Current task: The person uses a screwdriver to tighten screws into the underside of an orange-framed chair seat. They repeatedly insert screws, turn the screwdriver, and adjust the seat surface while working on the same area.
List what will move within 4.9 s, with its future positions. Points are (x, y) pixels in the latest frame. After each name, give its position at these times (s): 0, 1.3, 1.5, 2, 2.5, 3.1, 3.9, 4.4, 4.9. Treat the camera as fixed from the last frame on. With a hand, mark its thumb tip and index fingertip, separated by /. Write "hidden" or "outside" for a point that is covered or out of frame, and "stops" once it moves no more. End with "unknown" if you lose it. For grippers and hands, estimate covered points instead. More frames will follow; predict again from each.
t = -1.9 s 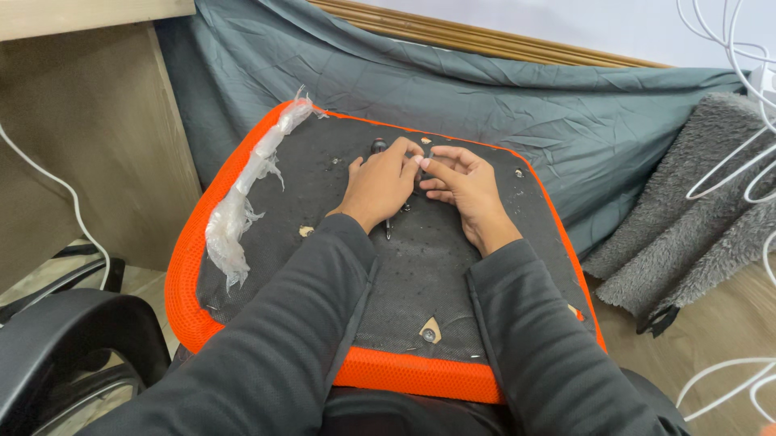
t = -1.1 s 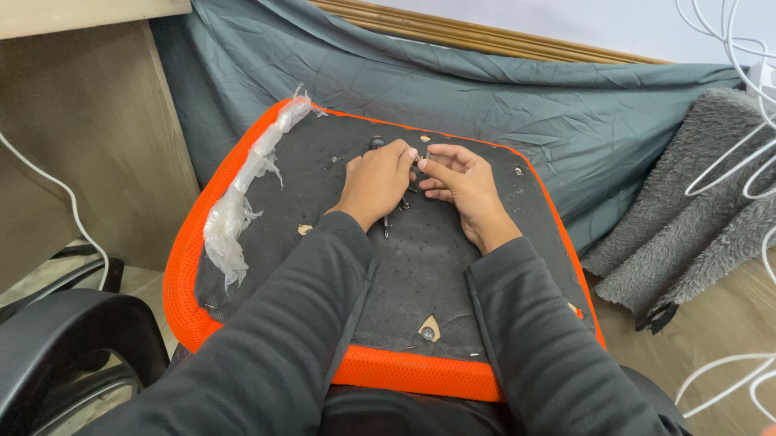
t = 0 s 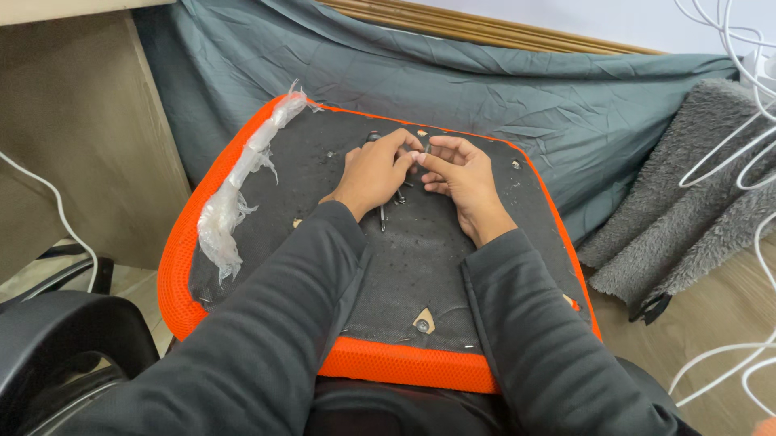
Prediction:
small dark screw: (415, 163) (429, 162) (428, 163) (429, 160) (431, 162) (428, 162) (431, 155) stops
left hand: (416, 153)/(416, 154) (429, 153)/(427, 154) (428, 149)/(426, 150) (426, 147)/(426, 152) (426, 157)/(427, 149) stops
right hand: (422, 156)/(430, 143) (435, 153)/(440, 140) (434, 154)/(438, 140) (435, 156)/(441, 140) (435, 156)/(441, 139) (432, 157)/(439, 142) (439, 155)/(443, 142) (443, 150)/(445, 141) (444, 146)/(447, 137)

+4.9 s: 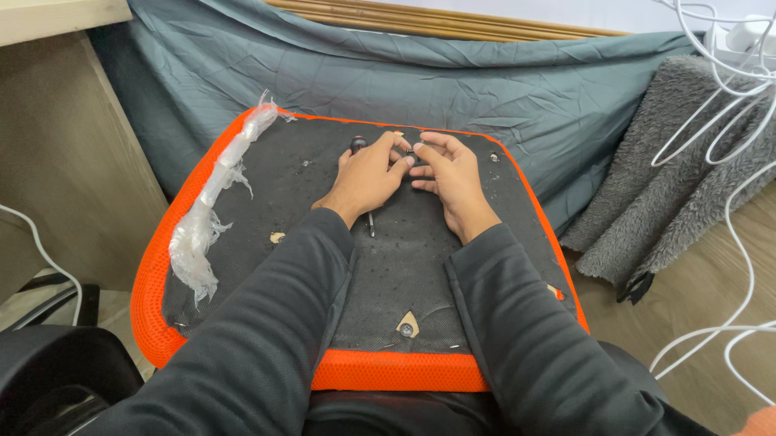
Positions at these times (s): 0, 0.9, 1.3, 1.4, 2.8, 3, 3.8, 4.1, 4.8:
left hand: (406, 161)/(404, 150) (403, 153)/(400, 157) (408, 174)/(405, 166) (405, 181)/(403, 174) (407, 190)/(390, 185) (399, 179)/(385, 171) (388, 155)/(377, 159) (397, 162)/(387, 164) (394, 164)/(382, 170)
right hand: (418, 146)/(420, 136) (421, 136)/(418, 142) (418, 141)/(418, 145) (409, 148)/(415, 145) (415, 162)/(432, 157) (408, 169)/(425, 162) (399, 170)/(402, 153) (386, 175)/(394, 157) (388, 173)/(395, 165)

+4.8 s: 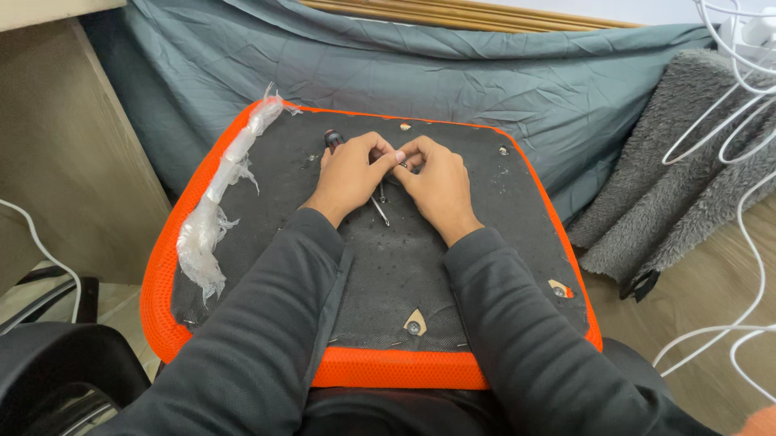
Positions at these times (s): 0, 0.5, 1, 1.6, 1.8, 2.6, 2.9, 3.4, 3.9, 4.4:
red and black screwdriver: (333, 140) (333, 140) (361, 166) (373, 154) (393, 139) (516, 116) (521, 118) (513, 118) (513, 113) (515, 103)
small dark screw: hidden hidden (363, 129) (357, 124) (370, 132) (431, 161) (450, 171) (454, 172) (461, 169) (463, 167)
left hand: (400, 156)/(388, 163) (363, 123)/(364, 131) (359, 120)/(362, 131) (350, 109)/(354, 121) (365, 118)/(365, 128) (462, 167)/(463, 159) (445, 165)/(448, 157) (452, 162)/(452, 155) (458, 168)/(461, 162) (463, 170)/(461, 167)
right hand: (393, 166)/(401, 158) (348, 182)/(368, 122) (344, 179)/(364, 124) (368, 154)/(390, 135) (389, 139)/(402, 130) (499, 125)/(531, 105) (506, 123)/(531, 106) (499, 123)/(524, 104) (495, 119)/(523, 102) (497, 112)/(527, 92)

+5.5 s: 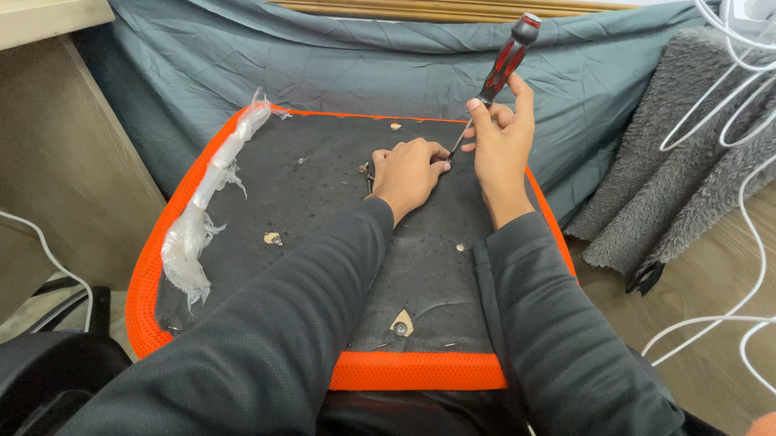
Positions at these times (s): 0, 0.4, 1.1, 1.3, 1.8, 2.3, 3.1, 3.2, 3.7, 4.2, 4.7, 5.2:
red and black screwdriver: (490, 91) (489, 90) (490, 96) (489, 97) (484, 101) (483, 95) (474, 94) (469, 94) stops
right hand: (472, 103)/(506, 72) (471, 105)/(505, 73) (469, 104)/(506, 76) (469, 105)/(505, 77) (465, 108)/(501, 77) (472, 105)/(496, 81) (463, 105)/(486, 83) (459, 105)/(484, 82) (455, 103)/(482, 75) (452, 95)/(473, 74) stops

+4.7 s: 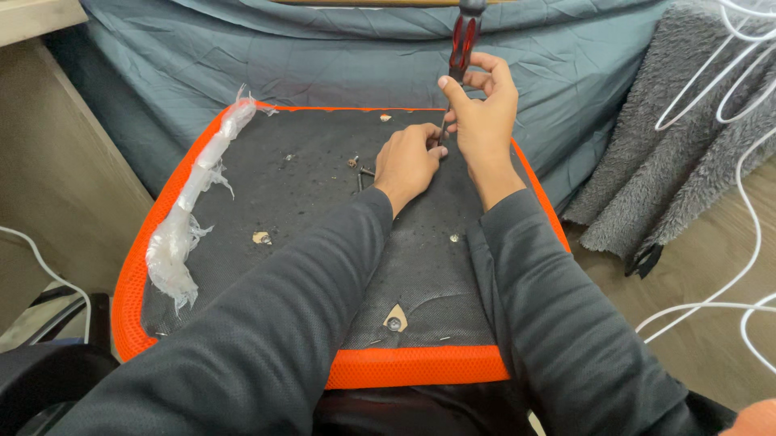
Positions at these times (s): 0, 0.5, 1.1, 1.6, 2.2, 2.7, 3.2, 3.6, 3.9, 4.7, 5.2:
right hand: (442, 78)/(466, 57) (447, 79)/(464, 58) (450, 79)/(471, 59) (451, 79)/(466, 57) (455, 78)/(469, 62) (451, 75)/(465, 61) (447, 83)/(456, 65) (447, 80)/(457, 65) (449, 82)/(459, 71) (443, 97)/(455, 86) (441, 109)/(450, 104)

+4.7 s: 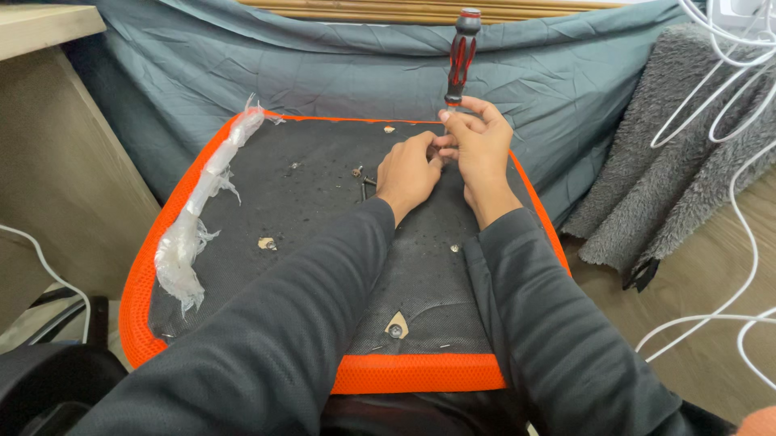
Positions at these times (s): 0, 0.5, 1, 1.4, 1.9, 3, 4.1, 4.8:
red and black screwdriver: (455, 88) (457, 89) (451, 88) (463, 89) (473, 92) (459, 92) stops
right hand: (443, 114)/(456, 103) (441, 124)/(450, 120) (437, 130)/(444, 125) (438, 131)/(446, 126) (444, 133)/(450, 123) (440, 127)/(449, 114) stops

